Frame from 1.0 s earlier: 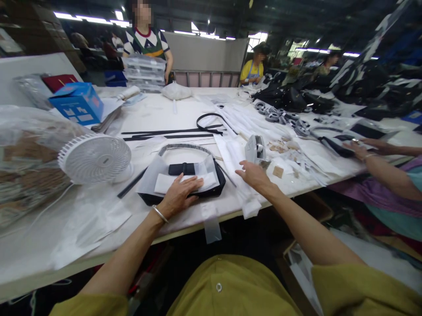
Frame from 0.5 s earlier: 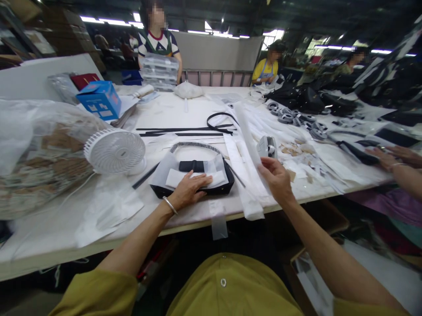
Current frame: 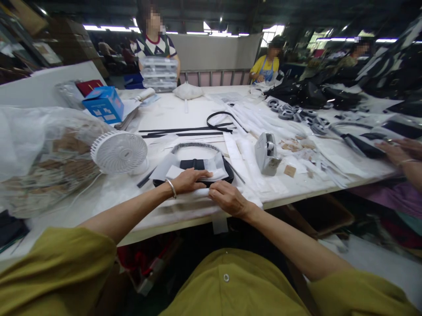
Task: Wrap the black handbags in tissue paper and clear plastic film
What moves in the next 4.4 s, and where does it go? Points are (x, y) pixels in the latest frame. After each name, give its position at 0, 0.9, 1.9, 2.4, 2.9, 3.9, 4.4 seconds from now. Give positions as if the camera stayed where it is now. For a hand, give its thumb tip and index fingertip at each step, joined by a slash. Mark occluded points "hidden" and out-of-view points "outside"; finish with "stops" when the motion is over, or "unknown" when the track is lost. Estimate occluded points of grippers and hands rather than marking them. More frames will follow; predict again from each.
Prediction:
long white foam strip: (194, 194) hidden (176, 196) stops
translucent wrapping strip: (220, 221) (220, 221) (220, 193) (217, 189) (215, 179) (216, 172) (214, 173)
left hand: (205, 186)/(212, 176) (207, 191)/(215, 180) (207, 189)/(216, 181) (206, 189)/(212, 185) (215, 185)/(211, 187) (212, 178)/(209, 182) (211, 177)/(210, 179)
right hand: (212, 196)/(210, 198) (219, 186)/(217, 179) (224, 191)/(215, 195) (223, 186)/(215, 188) (217, 177)/(216, 180) (213, 170)/(215, 174) (211, 172)/(214, 174)

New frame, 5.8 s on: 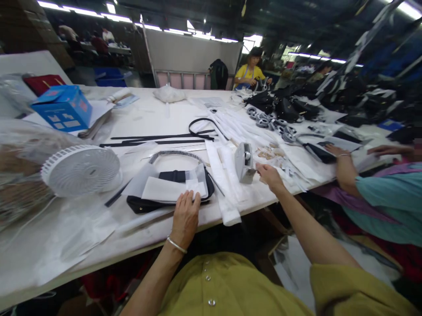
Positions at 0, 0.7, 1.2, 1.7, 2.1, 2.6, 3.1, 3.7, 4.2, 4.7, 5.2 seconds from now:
translucent wrapping strip: (194, 184) (195, 185) (195, 187) (195, 185) (196, 184) (191, 180) (190, 168) (188, 167) (190, 169) stops
white folded tissue sheet: (173, 190) (173, 190) (173, 190) (173, 190) (173, 190) (172, 190) (177, 185) (171, 181) (175, 188) (176, 189) (178, 186)
left hand: (193, 206)/(200, 195) (194, 205)/(200, 195) (195, 205)/(199, 195) (193, 207)/(199, 195) (193, 206)/(199, 195) (191, 202)/(197, 192) (164, 197)/(155, 181) (163, 205)/(160, 198) (164, 208)/(160, 207) (161, 212)/(165, 202) (151, 206)/(154, 205)
right hand: (257, 163)/(257, 169) (258, 170)/(261, 175) (201, 188)/(204, 188) (192, 183)/(190, 176) (191, 182)/(190, 171) (195, 206)/(188, 193) (205, 182)/(196, 178) (175, 182)/(171, 181) (174, 201)/(168, 194) (174, 208)/(168, 192) (173, 206)/(168, 188)

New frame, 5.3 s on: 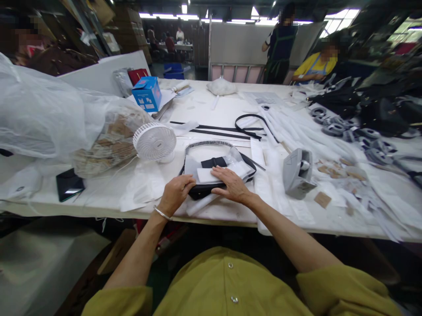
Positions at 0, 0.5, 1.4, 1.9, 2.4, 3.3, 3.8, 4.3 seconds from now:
black handbag: (218, 172) (217, 173) (217, 172) (218, 172) (218, 170) (217, 167) (216, 164) (215, 162)
long white foam strip: (204, 203) (204, 203) (209, 190) (214, 192) (216, 188) (249, 173) (228, 163) (225, 161)
translucent wrapping strip: (236, 163) (236, 165) (237, 167) (239, 168) (239, 167) (238, 163) (233, 157) (230, 154)
white folded tissue sheet: (220, 175) (218, 177) (218, 175) (219, 175) (220, 171) (219, 168) (214, 159) hidden
left hand: (195, 184)/(196, 184) (198, 193)/(200, 182) (197, 189)/(204, 182) (201, 191)/(206, 183) (200, 186)/(206, 179) (200, 183)/(202, 174) (195, 178)/(195, 167) (195, 177)/(193, 166)
right hand: (213, 191)/(211, 173) (213, 198)/(208, 179) (211, 189)/(207, 177) (212, 187)/(206, 179) (206, 188)/(205, 175) (208, 188)/(205, 176) (261, 183)/(259, 181) (267, 175)/(265, 176)

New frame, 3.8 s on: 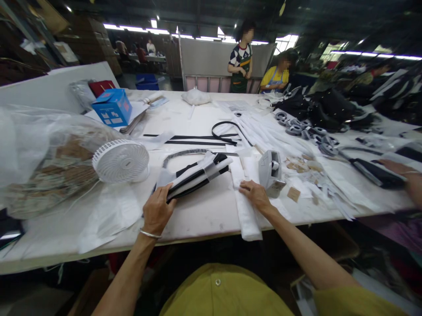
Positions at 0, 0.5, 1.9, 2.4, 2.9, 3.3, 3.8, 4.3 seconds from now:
black handbag: (194, 176) (194, 174) (190, 169) (192, 169) (206, 191) (205, 190) (203, 189) (205, 182)
long white foam strip: (198, 179) (196, 176) (191, 170) (193, 171) (209, 209) (210, 210) (207, 207) (208, 193)
translucent wrapping strip: (210, 167) (207, 164) (201, 161) (203, 162) (227, 190) (226, 190) (227, 190) (232, 183)
translucent wrapping strip: (240, 184) (238, 181) (205, 200) (200, 238) (182, 247) (182, 247) hidden hidden
white folded tissue sheet: (193, 171) hidden hidden hidden (206, 194) (205, 194) (205, 191) (207, 180)
left hand: (172, 195)/(172, 183) (172, 194)/(169, 183) (169, 193)/(165, 182) (170, 194)/(167, 181) (181, 211)/(191, 200) (180, 212)/(191, 202) (186, 209)/(194, 199) (191, 198)/(196, 187)
right hand: (240, 188)/(239, 187) (244, 180)/(243, 180) (225, 210)/(222, 196) (200, 222)/(201, 223) (208, 170)/(208, 171) (215, 174)/(212, 170) (194, 160)/(191, 160) (190, 161)/(188, 160)

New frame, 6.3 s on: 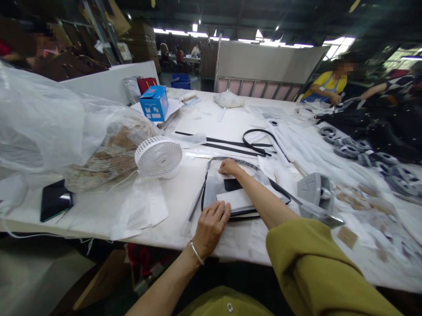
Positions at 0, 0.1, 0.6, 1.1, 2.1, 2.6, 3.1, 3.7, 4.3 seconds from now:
long white foam strip: (245, 216) (245, 215) (245, 215) (245, 215) (245, 215) (245, 215) (245, 215) (245, 215) (271, 214)
translucent wrapping strip: (262, 180) (262, 180) (261, 181) (261, 182) (261, 182) (261, 182) (261, 182) (261, 182) (268, 195)
translucent wrapping strip: (226, 174) (226, 174) (222, 166) (219, 181) (221, 166) (225, 161) (225, 168) (222, 155) (227, 203)
white folded tissue sheet: (239, 201) (240, 199) (240, 199) (240, 199) (240, 199) (240, 199) (240, 199) (240, 199) (250, 198)
right hand: (221, 173)/(221, 169) (221, 172)/(221, 170) (222, 162)/(223, 159) (210, 177)/(217, 183) (220, 163)/(223, 163) (221, 152)/(227, 151) (226, 160)/(227, 161) (225, 139)/(229, 140) (231, 208)/(233, 209)

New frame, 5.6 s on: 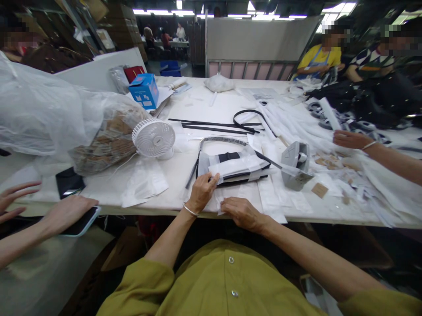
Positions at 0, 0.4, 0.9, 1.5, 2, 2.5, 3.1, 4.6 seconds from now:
long white foam strip: (239, 178) (248, 178) (248, 178) (246, 177) (239, 182) (256, 176) (239, 178) (236, 181)
left hand: (214, 183)/(219, 175) (217, 186)/(219, 175) (217, 181)/(219, 175) (216, 184)/(221, 177) (214, 184)/(222, 177) (214, 183)/(220, 181) (213, 184)/(217, 185) (212, 175)/(212, 180)

